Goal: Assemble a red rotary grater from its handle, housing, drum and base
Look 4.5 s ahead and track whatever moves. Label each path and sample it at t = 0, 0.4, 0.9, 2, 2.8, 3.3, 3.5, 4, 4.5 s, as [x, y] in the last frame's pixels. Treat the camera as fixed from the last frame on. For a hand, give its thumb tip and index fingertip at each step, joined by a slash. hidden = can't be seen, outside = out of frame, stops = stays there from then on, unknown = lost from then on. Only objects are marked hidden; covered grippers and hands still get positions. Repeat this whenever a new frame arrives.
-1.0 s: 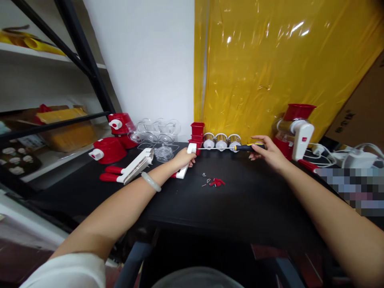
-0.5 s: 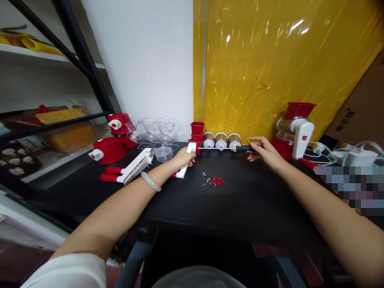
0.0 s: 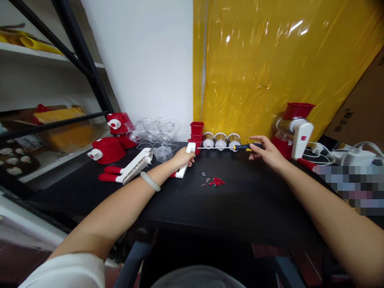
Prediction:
right hand: [250, 146]/[251, 139] [250, 144]/[249, 143] [246, 152]/[250, 143] [251, 142]/[250, 151] [249, 147]/[250, 147] [252, 142]/[249, 148] [251, 143]/[251, 153] [245, 151]/[250, 146] [246, 150]/[249, 153]

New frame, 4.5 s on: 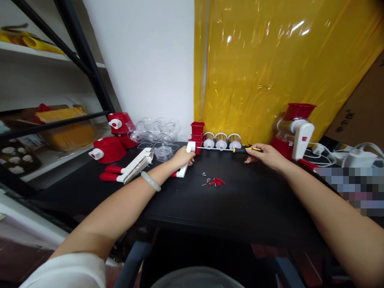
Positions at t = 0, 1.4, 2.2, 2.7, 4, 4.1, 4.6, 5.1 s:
right hand: [245, 150]/[249, 153] [250, 147]/[254, 146] [252, 141]/[261, 158] [247, 149]/[250, 145] [251, 143]/[257, 157] [251, 143]/[257, 157] [248, 152]/[251, 144] [249, 150]/[251, 151]

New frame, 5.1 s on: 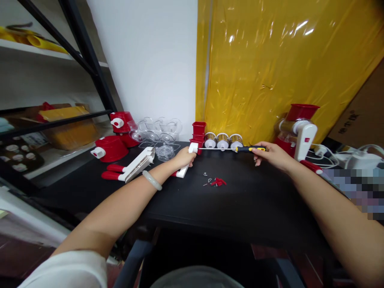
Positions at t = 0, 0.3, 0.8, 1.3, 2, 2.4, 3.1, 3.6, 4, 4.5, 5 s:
white crank handle with red grip: [188, 159] [188, 160] [188, 159] [188, 157] [189, 158] [187, 155] [188, 151] [191, 157] [191, 152] stops
black and yellow screwdriver: [235, 149] [235, 149] [235, 151] [234, 150] [236, 153] [235, 155] [237, 159] [242, 152] [241, 156] [244, 164] [239, 147]
left hand: [193, 157]/[194, 156] [195, 158]/[195, 154] [195, 157]/[195, 152] [195, 156]/[195, 150] [196, 157]/[196, 152] [194, 153]/[194, 146] [196, 150]/[197, 142] [199, 155]/[199, 149] [196, 151]/[197, 144] [197, 152]/[200, 139] unknown
right hand: [250, 150]/[253, 151] [251, 148]/[255, 155] [250, 145]/[255, 160] [250, 146]/[252, 149] [245, 160]/[247, 159] [242, 164]/[245, 164] [248, 168]/[249, 176] [249, 155]/[254, 154] [247, 162]/[250, 164] [248, 176]/[258, 177] [245, 154]/[252, 152]

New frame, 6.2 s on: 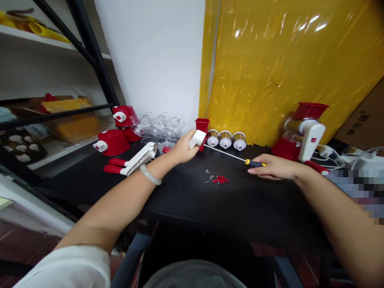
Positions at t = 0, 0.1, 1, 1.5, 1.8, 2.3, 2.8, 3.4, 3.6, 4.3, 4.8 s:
black and yellow screwdriver: [243, 160] [242, 160] [243, 152] [241, 156] [242, 159] [241, 161] [242, 143] [246, 145] [245, 147] [242, 150] [242, 150]
right hand: [248, 172]/[259, 176] [248, 172]/[257, 176] [249, 157]/[251, 156] [242, 164]/[249, 166] [242, 169]/[249, 172] [245, 172]/[251, 175] [262, 137]/[265, 139] [274, 136]/[268, 144] [269, 140]/[264, 147] [259, 143]/[261, 155] [258, 142]/[258, 154]

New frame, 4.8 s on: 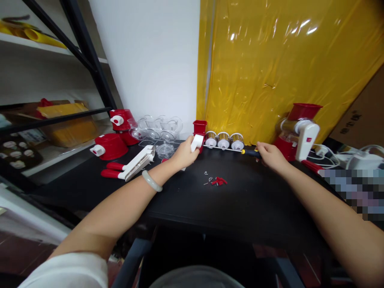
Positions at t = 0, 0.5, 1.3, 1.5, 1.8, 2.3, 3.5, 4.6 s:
right hand: [256, 143]/[257, 154] [258, 143]/[258, 153] [254, 143]/[255, 156] [253, 144]/[255, 157] [251, 145]/[254, 159] [252, 149]/[255, 163] [250, 150]/[251, 161] [267, 137]/[264, 147]

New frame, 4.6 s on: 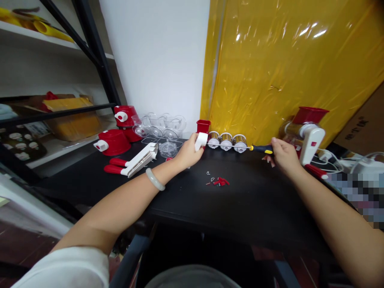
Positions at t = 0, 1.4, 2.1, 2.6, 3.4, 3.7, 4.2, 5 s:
white crank handle with red grip: [196, 148] [196, 146] [194, 146] [196, 146] [197, 146] [195, 149] [192, 154] [185, 158]
black and yellow screwdriver: [247, 148] [245, 151] [252, 145] [252, 144] [252, 144] [257, 140] [250, 144] [246, 154]
left hand: [201, 148]/[202, 139] [199, 147]/[200, 136] [205, 143]/[208, 129] [207, 143]/[208, 135] [209, 145]/[206, 141] [208, 144]/[205, 142] [204, 153]/[202, 150] [191, 156]/[190, 153]
right hand: [270, 140]/[268, 150] [260, 145]/[260, 155] [284, 134]/[271, 145] [288, 133]/[274, 144] [290, 134]/[275, 144] [294, 133]/[276, 143] [282, 137]/[269, 146] [269, 147]/[263, 155]

